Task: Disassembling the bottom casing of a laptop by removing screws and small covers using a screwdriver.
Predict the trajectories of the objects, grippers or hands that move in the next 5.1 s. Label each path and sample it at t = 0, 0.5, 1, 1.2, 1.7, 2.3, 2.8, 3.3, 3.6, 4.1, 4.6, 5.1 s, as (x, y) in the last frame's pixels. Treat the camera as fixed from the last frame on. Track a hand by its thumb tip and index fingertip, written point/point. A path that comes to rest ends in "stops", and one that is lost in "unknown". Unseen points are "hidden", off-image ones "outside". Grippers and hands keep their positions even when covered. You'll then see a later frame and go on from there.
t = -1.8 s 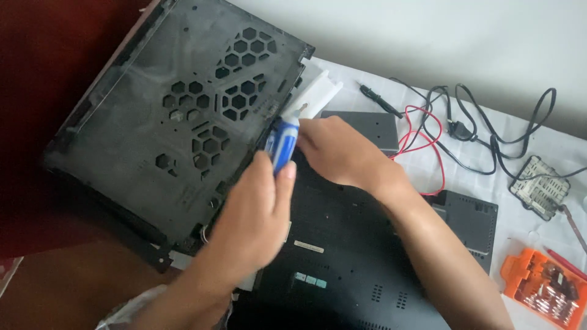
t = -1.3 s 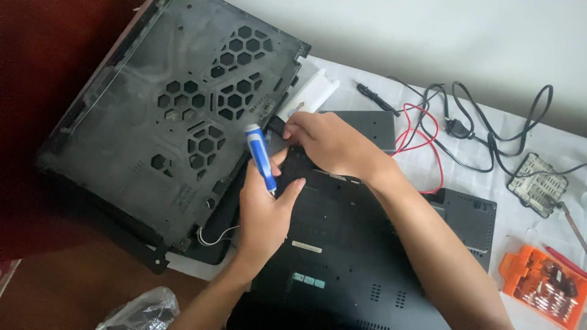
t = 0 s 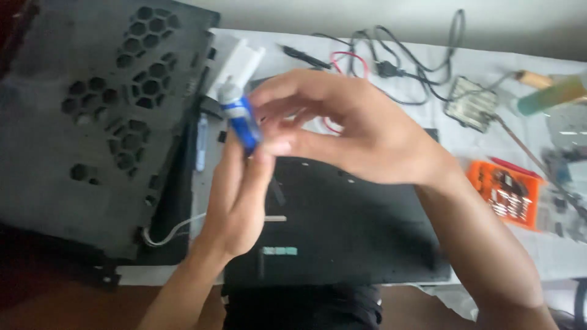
blue and grey screwdriver: (241, 119) (494, 204) (550, 255) (533, 259) (538, 276) (571, 326) outside (578, 329) (571, 322) (579, 321) (561, 313) (570, 317)
left hand: (264, 153)/(285, 137) (488, 248)/(485, 206) (497, 286)/(514, 277) (488, 286)/(493, 279) (491, 294)/(483, 290) outside/(547, 314) outside/(549, 307) outside/(548, 312) (532, 326)/(547, 307) outside/(562, 301) outside/(558, 298) (534, 323)/(584, 295)
right hand: (273, 143)/(248, 109) (498, 221)/(523, 183) outside (575, 287)/(576, 258) (537, 296)/(565, 280) outside/(584, 313) outside outside outside outside/(578, 296) outside/(577, 294) outside

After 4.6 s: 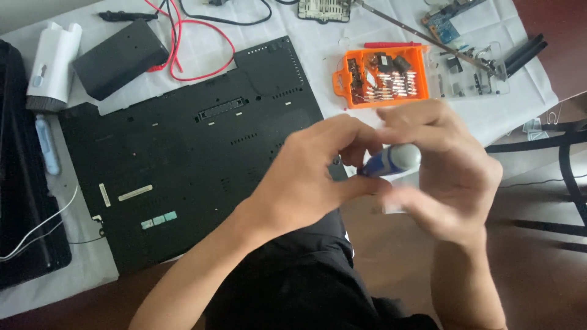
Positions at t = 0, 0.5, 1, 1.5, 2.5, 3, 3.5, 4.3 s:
blue and grey screwdriver: (385, 162) (387, 161) (382, 161) (376, 160) (382, 152) (379, 175) (368, 148) outside
left hand: (388, 188)/(386, 149) (377, 186)/(399, 133) (372, 194)/(393, 155) (386, 183)/(386, 144) (378, 182)/(389, 142) (390, 186)/(380, 155) (373, 196)/(367, 126) outside
right hand: (381, 205)/(388, 135) (402, 179)/(404, 144) (392, 176)/(392, 111) (363, 184)/(364, 128) (387, 164)/(396, 102) (383, 197)/(380, 159) (347, 165)/(360, 103) (252, 132)/(246, 117)

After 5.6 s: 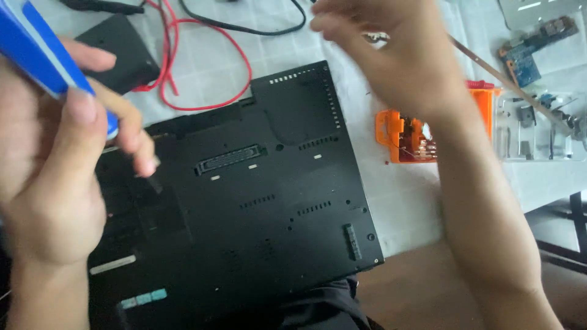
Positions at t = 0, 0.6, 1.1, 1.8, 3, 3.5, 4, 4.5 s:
blue and grey screwdriver: (50, 66) outside outside outside outside outside outside outside
left hand: (86, 94)/(106, 65) outside outside outside (26, 96)/outside outside outside outside
right hand: (320, 22)/(316, 14) (301, 41)/(306, 44) (310, 23)/(313, 44) (311, 37)/(316, 47) (216, 72)/(219, 44) outside outside outside

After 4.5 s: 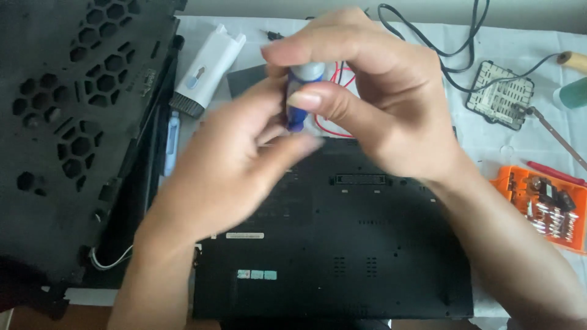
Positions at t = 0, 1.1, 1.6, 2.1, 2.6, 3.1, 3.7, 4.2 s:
blue and grey screwdriver: (301, 93) (303, 88) (290, 115) (300, 113) (312, 109) (312, 90) (299, 90) (298, 93)
left hand: (317, 139)/(331, 89) (333, 125)/(335, 75) (315, 135)/(327, 113) (323, 139)/(300, 100) (328, 122)/(304, 104) (330, 121)/(324, 123) (315, 121)/(287, 107) (327, 115)/(298, 117)
right hand: (296, 92)/(278, 51) (290, 112)/(281, 51) (292, 124)/(268, 73) (292, 156)/(273, 84) (287, 141)/(271, 66) (311, 107)/(305, 45) (280, 123)/(269, 51) (282, 121)/(265, 44)

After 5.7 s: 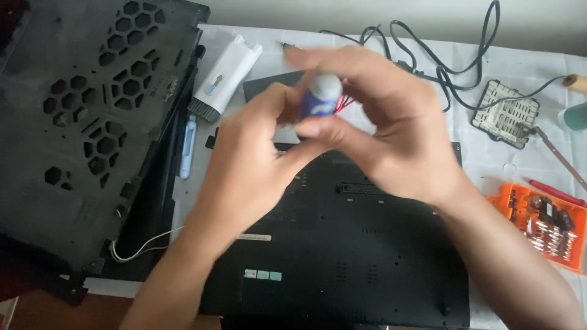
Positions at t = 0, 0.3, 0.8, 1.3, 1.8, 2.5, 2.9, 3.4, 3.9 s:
blue and grey screwdriver: (320, 103) (318, 101) (319, 96) (317, 86) (311, 102) (325, 106) (316, 114) (288, 77) (260, 58)
left hand: (337, 135)/(307, 119) (336, 131)/(292, 127) (331, 140)/(324, 66) (318, 130)/(317, 112) (328, 128)/(284, 138) (330, 130)/(297, 125) (332, 139)/(305, 124) (302, 117)/(296, 102) (282, 96)/(279, 85)
right hand: (303, 126)/(298, 61) (298, 131)/(302, 77) (307, 116)/(317, 43) (310, 107)/(323, 62) (294, 130)/(299, 77) (293, 134)/(296, 88) (289, 149)/(290, 65) (311, 161)/(298, 147) (300, 151)/(299, 161)

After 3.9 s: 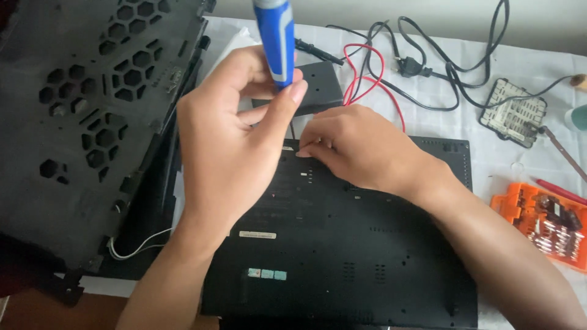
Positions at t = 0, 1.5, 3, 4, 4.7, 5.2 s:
blue and grey screwdriver: (277, 44) (415, 130) (438, 132) (417, 136) (431, 139) (411, 152)
left hand: (300, 85)/(296, 73) (411, 168)/(410, 134) (430, 174)/(425, 142) (393, 175)/(379, 172) (401, 177)/(386, 171) (395, 186)/(380, 172)
right hand: (309, 147)/(309, 156) (433, 178)/(433, 120) (423, 156)/(406, 141) (387, 178)/(394, 160) (391, 178)/(398, 164) (382, 188)/(390, 172)

